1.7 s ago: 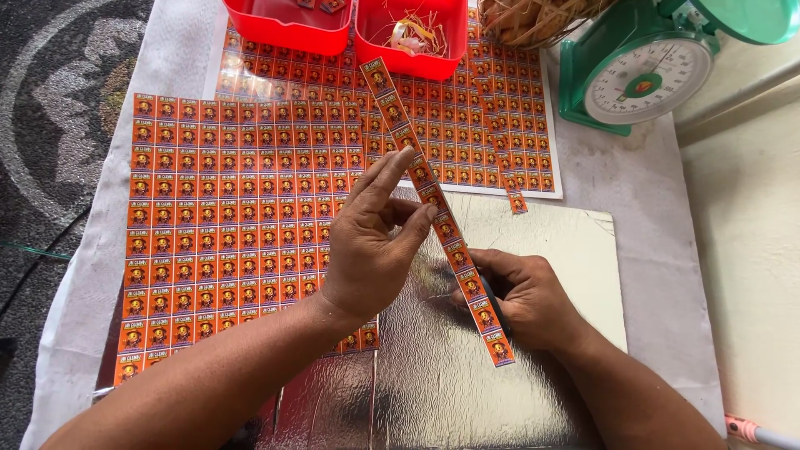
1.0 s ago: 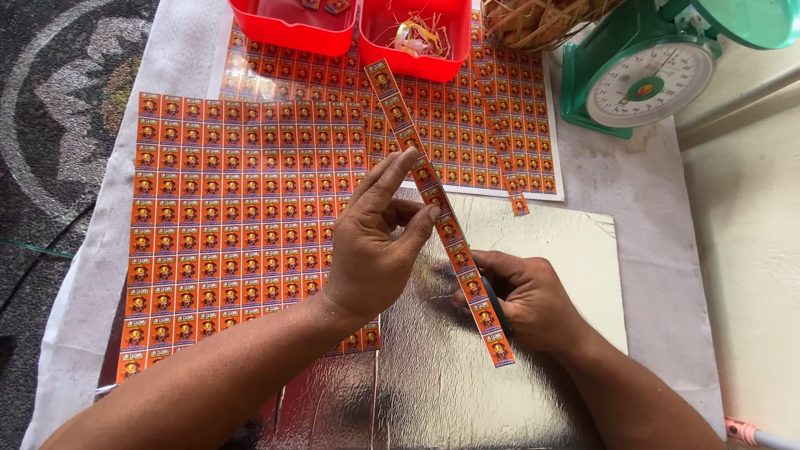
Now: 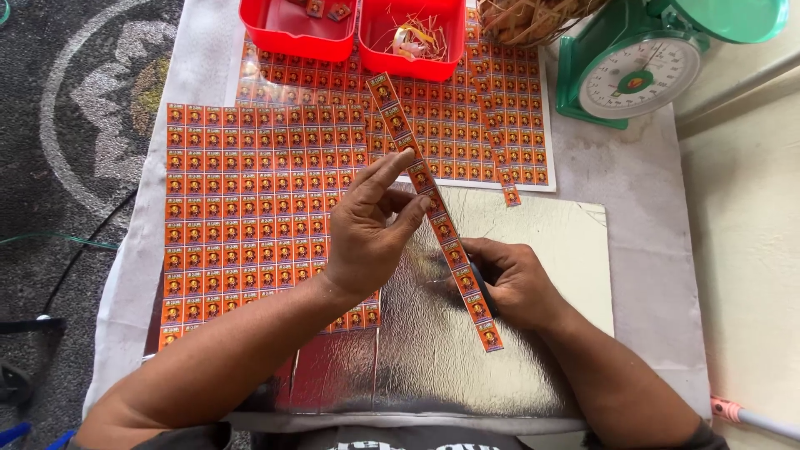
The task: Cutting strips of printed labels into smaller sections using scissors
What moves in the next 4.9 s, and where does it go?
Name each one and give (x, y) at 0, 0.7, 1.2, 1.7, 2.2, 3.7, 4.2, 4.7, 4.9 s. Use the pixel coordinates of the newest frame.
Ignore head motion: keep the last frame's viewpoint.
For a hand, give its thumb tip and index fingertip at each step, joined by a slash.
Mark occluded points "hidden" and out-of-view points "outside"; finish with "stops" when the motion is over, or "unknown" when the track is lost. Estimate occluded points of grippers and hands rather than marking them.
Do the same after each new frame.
long strip of orange printed labels: (438, 210) (437, 211) (436, 211) (436, 210) (434, 215) (441, 227) (444, 235) stops

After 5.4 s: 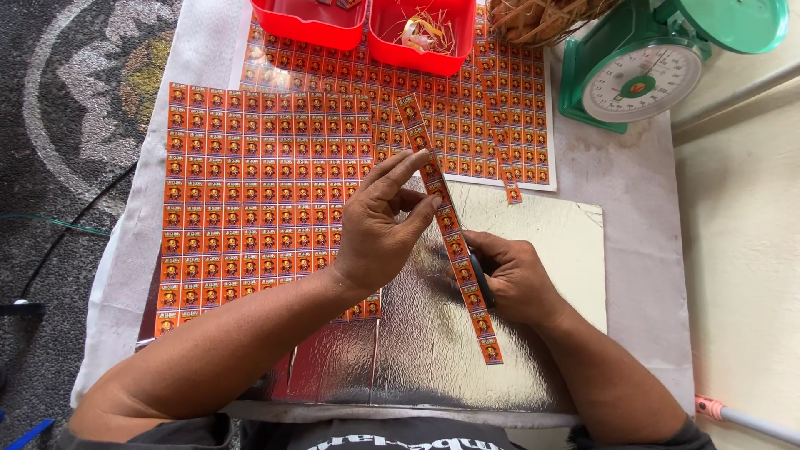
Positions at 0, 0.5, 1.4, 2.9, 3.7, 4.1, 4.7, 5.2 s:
long strip of orange printed labels: (450, 228) (441, 228) (452, 240) (456, 251) (456, 250) (458, 257) stops
left hand: (434, 200)/(420, 153) (424, 185)/(410, 140) (432, 194)/(419, 150) (428, 191)/(417, 149) (425, 189)/(417, 148) (435, 196)/(426, 154) (433, 195)/(425, 156) (425, 184)/(416, 143)

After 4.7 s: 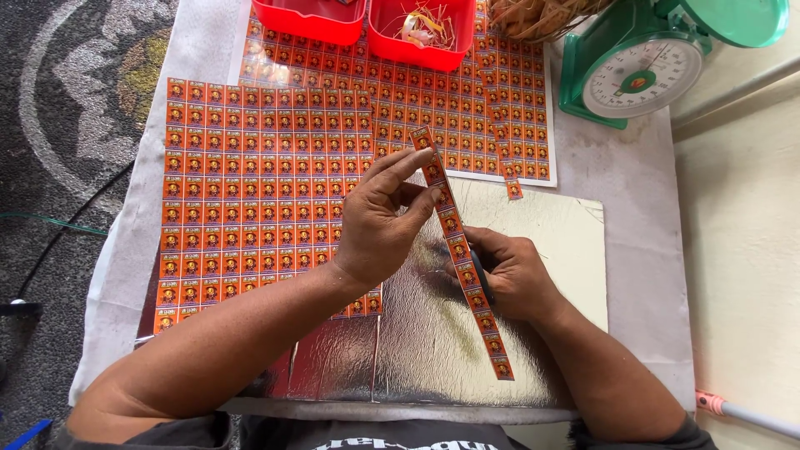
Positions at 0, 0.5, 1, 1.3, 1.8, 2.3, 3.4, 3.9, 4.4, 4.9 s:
long strip of orange printed labels: (459, 250) (457, 255) (459, 258) (460, 261) (461, 262) stops

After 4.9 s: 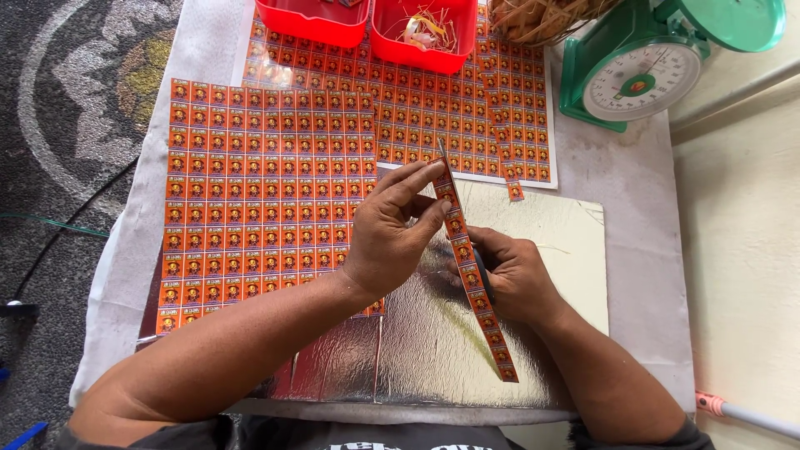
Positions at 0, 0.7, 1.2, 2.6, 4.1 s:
long strip of orange printed labels: (469, 267) (438, 270) (402, 323) (415, 132) (445, 144)
black-handled scissors: (472, 245) (518, 187) (510, 192) (552, 168) (518, 189)
left hand: (447, 201)/(439, 160) (432, 188)/(420, 138) (458, 250)/(466, 181) (352, 88)/(314, 53) (474, 229)/(480, 180)
right hand: (446, 264)/(447, 231) (492, 228)/(502, 201) (476, 242)/(487, 205) (513, 211)/(524, 187) (478, 242)/(490, 211)

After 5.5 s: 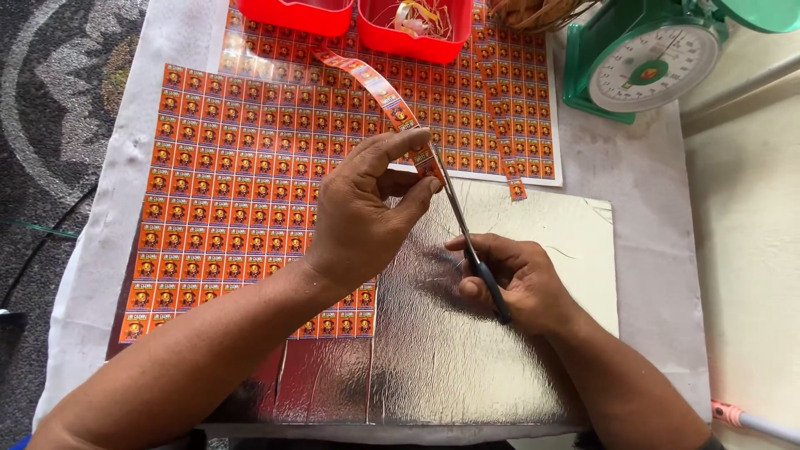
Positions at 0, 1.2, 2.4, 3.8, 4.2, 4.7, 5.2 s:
left hand: (434, 181)/(426, 133) (433, 191)/(416, 120) (434, 192)/(418, 122) (440, 200)/(425, 129) stops

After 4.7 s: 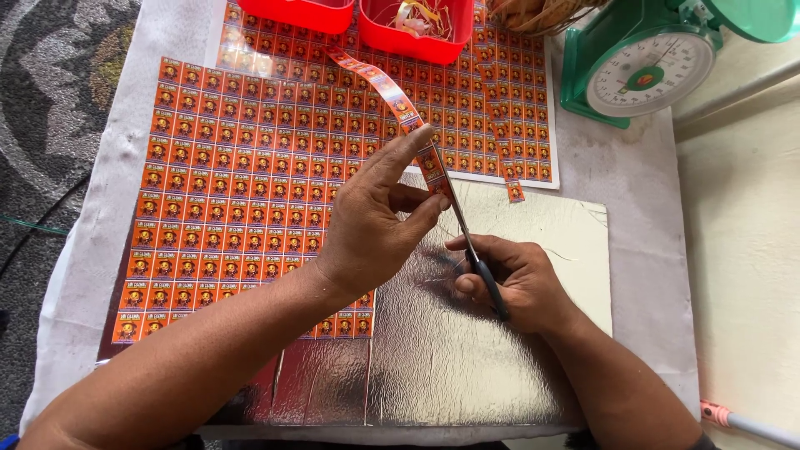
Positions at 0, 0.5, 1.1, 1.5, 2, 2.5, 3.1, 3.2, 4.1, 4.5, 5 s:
long strip of orange printed labels: (398, 101) (395, 103) (398, 109) (400, 93) (403, 108) (404, 109) (413, 120) (413, 119) (411, 119) stops
left hand: (443, 202)/(432, 131) (441, 204)/(428, 131) (427, 179)/(417, 126) (439, 197)/(430, 133) (437, 202)/(427, 136) (437, 202)/(428, 135) (443, 207)/(433, 137) (443, 209)/(432, 138) (445, 206)/(428, 133) (441, 209)/(429, 134) (435, 198)/(421, 130)

